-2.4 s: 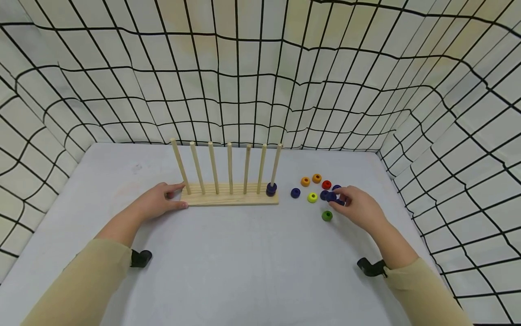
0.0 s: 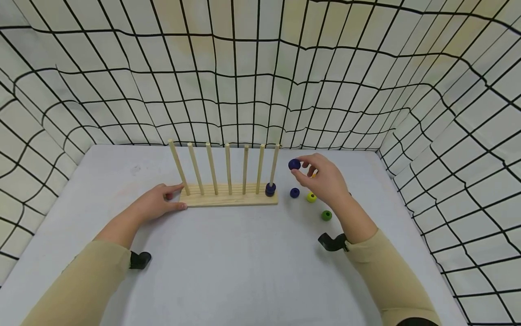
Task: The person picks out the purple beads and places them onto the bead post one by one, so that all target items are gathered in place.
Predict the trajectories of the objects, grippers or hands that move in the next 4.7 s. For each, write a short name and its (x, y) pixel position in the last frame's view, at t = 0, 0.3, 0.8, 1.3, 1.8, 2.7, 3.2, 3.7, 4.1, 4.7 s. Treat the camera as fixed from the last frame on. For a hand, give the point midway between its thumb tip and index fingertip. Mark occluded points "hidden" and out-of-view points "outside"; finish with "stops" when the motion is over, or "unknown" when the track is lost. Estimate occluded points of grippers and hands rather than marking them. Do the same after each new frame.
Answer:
purple bead: (294, 164) (291, 158) (286, 145) (282, 143) (278, 142) (277, 148) (277, 147) (271, 182) stops
right hand: (283, 166) (281, 160) (275, 148) (273, 145) (269, 145) (268, 149) (268, 148) (273, 148) (277, 150) (289, 157)

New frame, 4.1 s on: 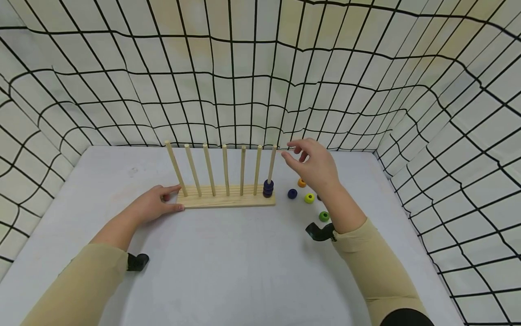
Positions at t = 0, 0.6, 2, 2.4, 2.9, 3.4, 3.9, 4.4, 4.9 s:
right hand: (275, 151) (287, 158) (322, 182) (331, 187) (336, 192) (333, 195) (332, 197) (331, 198) (333, 193)

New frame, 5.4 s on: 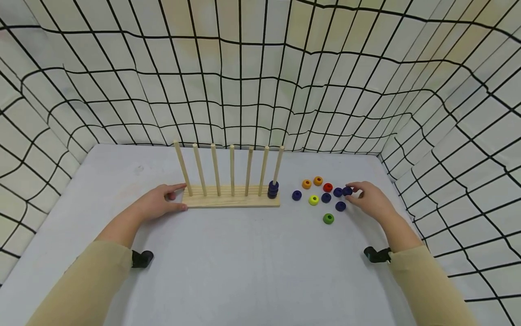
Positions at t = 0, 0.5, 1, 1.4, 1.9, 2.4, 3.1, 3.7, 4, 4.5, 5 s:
purple bead: (348, 191) (342, 187) (334, 182) (328, 177) (320, 172) (313, 167) (301, 157) (293, 149) (289, 147) (284, 146) (281, 147)
right hand: (335, 192) (330, 188) (322, 183) (316, 178) (309, 172) (301, 167) (290, 158) (281, 150) (277, 148) (273, 147) (268, 148)

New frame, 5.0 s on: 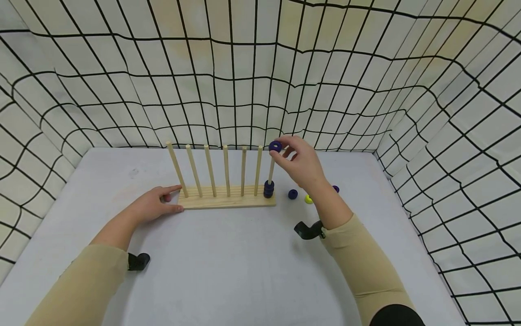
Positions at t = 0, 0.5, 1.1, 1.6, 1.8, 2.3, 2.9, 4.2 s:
purple bead: (275, 147) (276, 148) (275, 148) (270, 180) stops
right hand: (262, 147) (263, 150) (265, 149) (268, 148) (271, 148) (279, 151) (290, 158) (317, 181)

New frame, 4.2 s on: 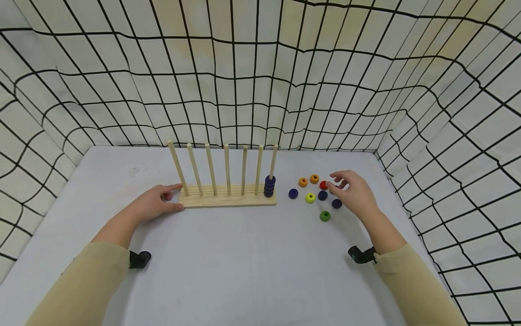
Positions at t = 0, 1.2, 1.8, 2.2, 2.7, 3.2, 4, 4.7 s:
purple bead: (337, 204) (337, 204) (336, 203) (336, 203) (337, 204) (337, 201) (336, 197) (332, 192)
right hand: (318, 181) (327, 200) (325, 204) (325, 204) (325, 206) (326, 203) (325, 199) (322, 195)

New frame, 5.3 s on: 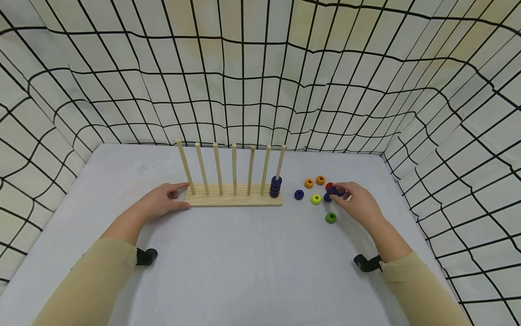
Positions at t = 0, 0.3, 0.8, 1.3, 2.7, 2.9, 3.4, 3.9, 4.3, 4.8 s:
purple bead: (332, 191) (328, 188) (324, 186) (319, 182) (305, 167) (304, 164) (303, 157) (297, 150) (292, 146) (289, 146)
right hand: (321, 192) (318, 189) (314, 188) (309, 183) (294, 168) (293, 166) (292, 158) (286, 151) (281, 147) (277, 147)

